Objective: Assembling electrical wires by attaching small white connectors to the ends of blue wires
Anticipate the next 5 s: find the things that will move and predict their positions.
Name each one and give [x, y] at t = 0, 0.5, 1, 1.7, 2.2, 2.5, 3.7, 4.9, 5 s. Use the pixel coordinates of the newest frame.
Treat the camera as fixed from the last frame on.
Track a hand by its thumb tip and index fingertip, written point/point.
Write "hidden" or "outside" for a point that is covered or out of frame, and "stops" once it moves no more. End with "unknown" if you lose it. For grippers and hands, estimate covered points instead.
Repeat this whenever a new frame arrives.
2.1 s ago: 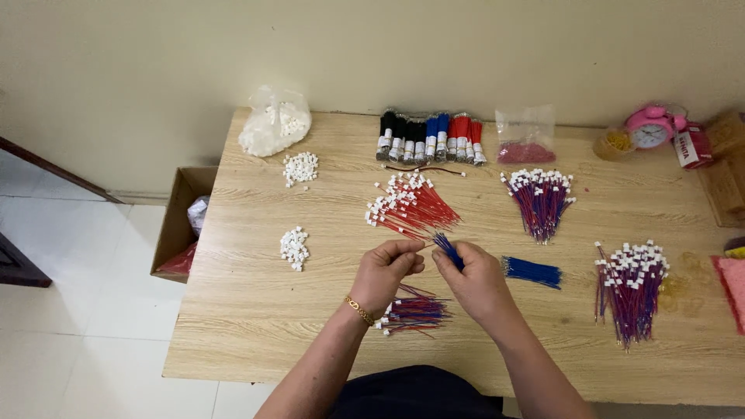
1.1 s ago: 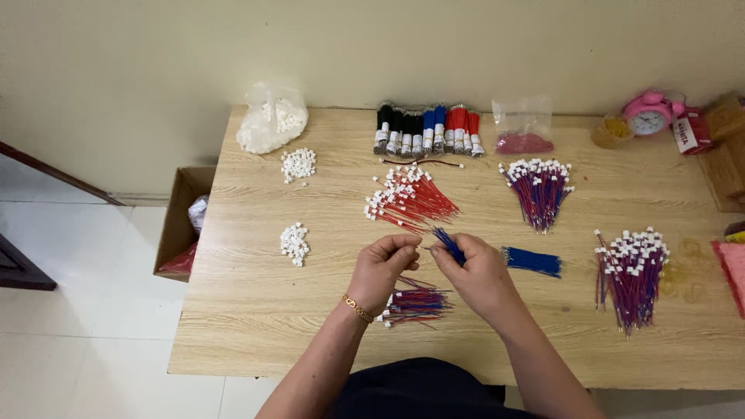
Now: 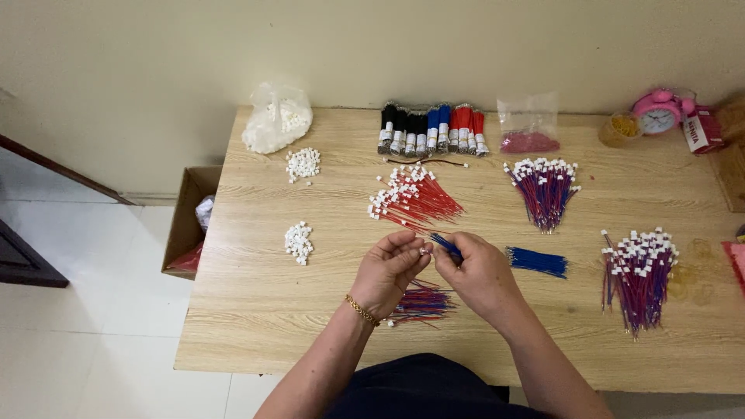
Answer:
bunch of blue wires: [447, 247] [450, 246] [442, 247] [477, 227] [483, 244] [472, 269] [436, 252] [440, 246] [438, 245]
red wire with white connector: [426, 251] [429, 253] [425, 252] [412, 280] [412, 280] [412, 280] hidden hidden hidden
red wire with white connector: hidden hidden hidden hidden [416, 224] [411, 218] [419, 250] stops
left hand: [418, 253]/[413, 235] [421, 253]/[417, 237] [421, 256]/[420, 244] [400, 252]/[402, 248] [405, 231]/[404, 224] [406, 225]/[403, 219] [421, 251]/[419, 249] [413, 241]/[422, 240] [413, 241]/[421, 241]
right hand: [437, 251]/[442, 251] [443, 253]/[445, 251] [429, 254]/[439, 254] [470, 232]/[460, 235] [473, 243]/[475, 248] [466, 276]/[474, 272] [429, 258]/[430, 263] [431, 252]/[436, 252] [430, 252]/[435, 251]

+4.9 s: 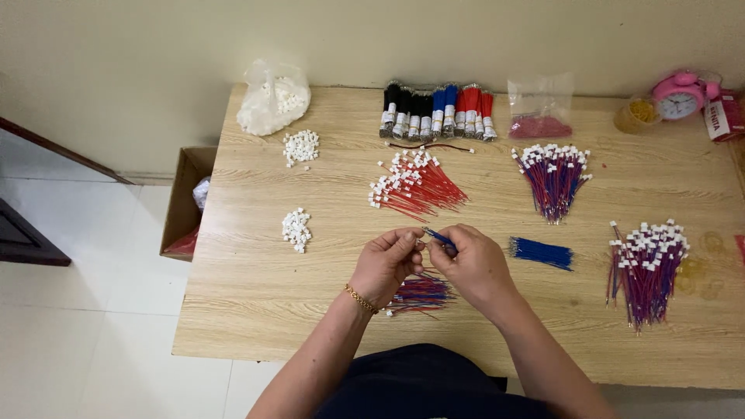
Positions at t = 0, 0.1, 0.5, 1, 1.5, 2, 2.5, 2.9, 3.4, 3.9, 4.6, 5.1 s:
bunch of blue wires: [441, 240] [439, 239] [435, 242] [431, 240] [425, 241] [459, 218] [454, 215] [444, 223] [449, 233] [446, 236] [442, 236] [433, 235]
red wire with white connector: [423, 242] [422, 241] [418, 242] [416, 242] [409, 261] [413, 254] [413, 254] hidden hidden hidden hidden hidden
red wire with white connector: hidden hidden hidden hidden hidden [397, 205] [403, 207] [427, 214] [424, 235] [421, 238] stops
left hand: [412, 234]/[422, 233] [413, 234]/[421, 233] [410, 237]/[416, 235] [409, 238]/[417, 236] [412, 251]/[413, 251] [385, 205]/[384, 197] [398, 203]/[396, 199] [420, 217]/[423, 211] [414, 233]/[421, 230] stops
right hand: [431, 247]/[436, 246] [430, 246]/[435, 245] [424, 245]/[431, 248] [419, 244]/[423, 244] [420, 243]/[421, 248] [458, 224]/[453, 230] [448, 219]/[447, 221] [438, 227]/[437, 228] [433, 239]/[433, 234] [435, 239]/[435, 240] [430, 242]/[438, 247] [427, 239]/[434, 243]

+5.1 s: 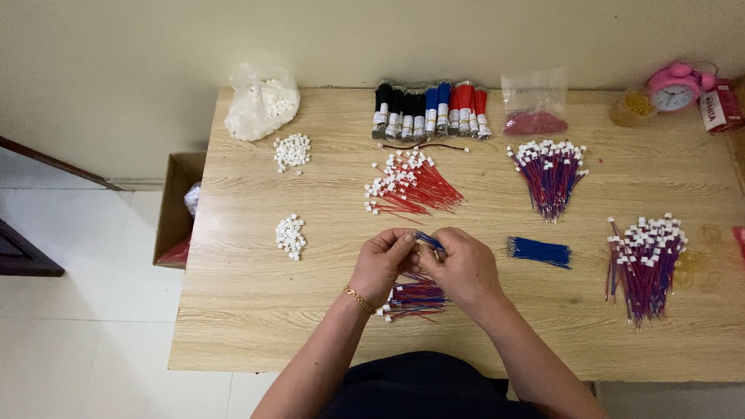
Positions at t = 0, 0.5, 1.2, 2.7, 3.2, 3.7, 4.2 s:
bunch of blue wires: [431, 242] [428, 237] [463, 229] [439, 243] stops
red wire with white connector: [416, 243] [406, 260] [409, 264] hidden hidden hidden hidden
red wire with white connector: hidden hidden [392, 215] [416, 242] stops
red wire with white connector: hidden hidden [454, 254] hidden hidden hidden [444, 287]
left hand: [412, 236]/[419, 237] [400, 245]/[402, 245] [372, 215]/[373, 211] [408, 241]/[413, 239] [408, 240]/[418, 238] [404, 235]/[414, 234] [404, 235]/[414, 233]
right hand: [425, 247]/[432, 250] [427, 242]/[422, 251] [454, 236]/[458, 234] [421, 250]/[420, 245] [427, 251]/[428, 247] stops

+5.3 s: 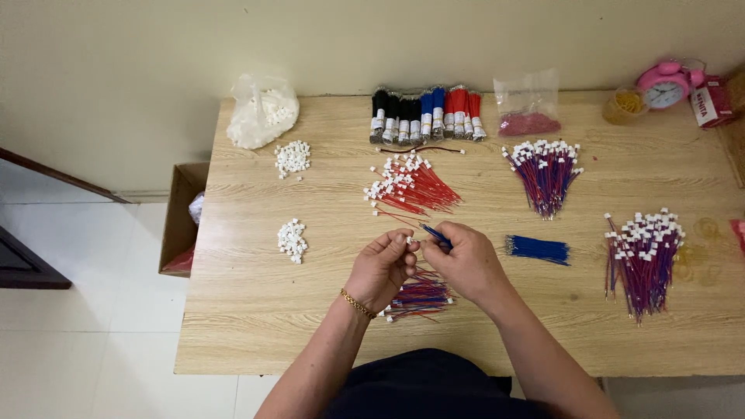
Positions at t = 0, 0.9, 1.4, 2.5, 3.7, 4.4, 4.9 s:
bunch of blue wires: [438, 236] [460, 230] [467, 236] [433, 240] [442, 241] [436, 241] [431, 236]
red wire with white connector: [416, 241] [409, 265] [413, 260] hidden hidden hidden hidden
red wire with white connector: hidden [443, 269] [456, 255] [420, 241] [419, 244] [419, 244] [408, 256]
left hand: [403, 236]/[412, 234] [395, 272]/[394, 273] [412, 269]/[411, 262] [416, 244]/[416, 237] [407, 244]/[413, 238] [409, 244]/[414, 237] [404, 252]/[405, 247]
right hand: [426, 246]/[430, 249] [458, 238]/[461, 246] [454, 245]/[462, 255] [430, 243]/[427, 243] [428, 248]/[431, 246] [427, 244]/[433, 243] [424, 237]/[428, 247]

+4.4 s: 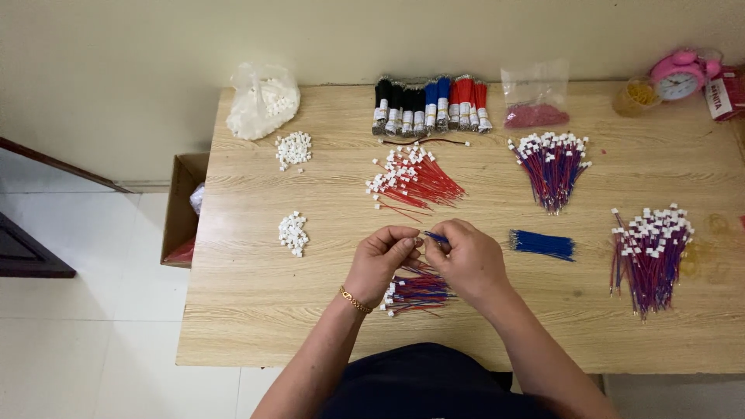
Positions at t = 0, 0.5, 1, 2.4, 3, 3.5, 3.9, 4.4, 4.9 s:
bunch of blue wires: [438, 237] [433, 233] [444, 222] [441, 235] [443, 234] [439, 238] [437, 239] [443, 228] [440, 223]
red wire with white connector: [420, 241] [409, 252] [409, 246] hidden hidden hidden hidden hidden hidden
red wire with white connector: [404, 209] [404, 209] [401, 208] [421, 234] [418, 239] [416, 239] [419, 239] [406, 247] [408, 247]
left hand: [410, 240]/[416, 233] [405, 247]/[406, 242] [380, 214]/[377, 207] [415, 234]/[416, 232] [408, 231]/[418, 230] [405, 232]/[416, 228] [409, 235]/[419, 231] [395, 246]/[399, 241] [379, 205]/[376, 200]
right hand: [428, 241]/[434, 240] [425, 233]/[430, 243] [443, 224]/[442, 227] [431, 240]/[428, 237] [430, 239]/[430, 235] [427, 242]/[431, 239] [428, 244]/[430, 239] [435, 233]/[431, 241] [443, 229]/[440, 233]

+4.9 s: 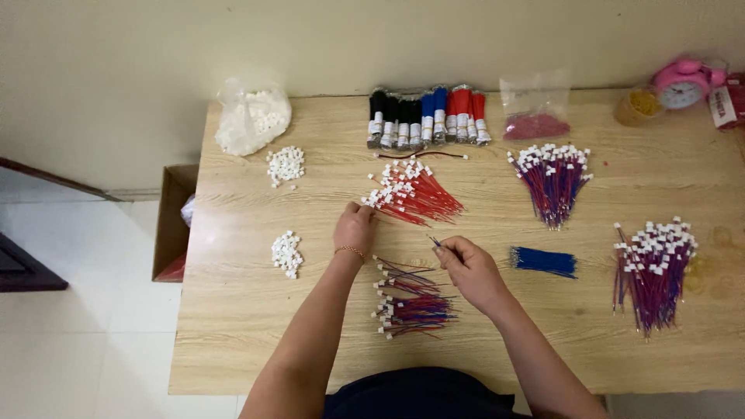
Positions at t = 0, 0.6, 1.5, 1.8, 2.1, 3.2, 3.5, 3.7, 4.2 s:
bunch of blue wires: [439, 244] [431, 254] [442, 270] [440, 270] [436, 268] [440, 269] [438, 272] [437, 271] [434, 264]
red wire with white connector: [388, 219] [431, 254] [432, 277] [430, 276] [426, 275] [422, 283] [421, 281] [420, 281] [420, 275]
left hand: [375, 220]/[373, 214] [411, 251]/[408, 241] [402, 262]/[411, 255] stops
right hand: [442, 251]/[439, 255] [429, 257]/[427, 259] [429, 274]/[431, 270] [428, 275]/[430, 271] [427, 273]/[430, 269] [429, 276]/[435, 276] [425, 278]/[431, 275] [425, 277]/[431, 273] [425, 270]/[431, 268]

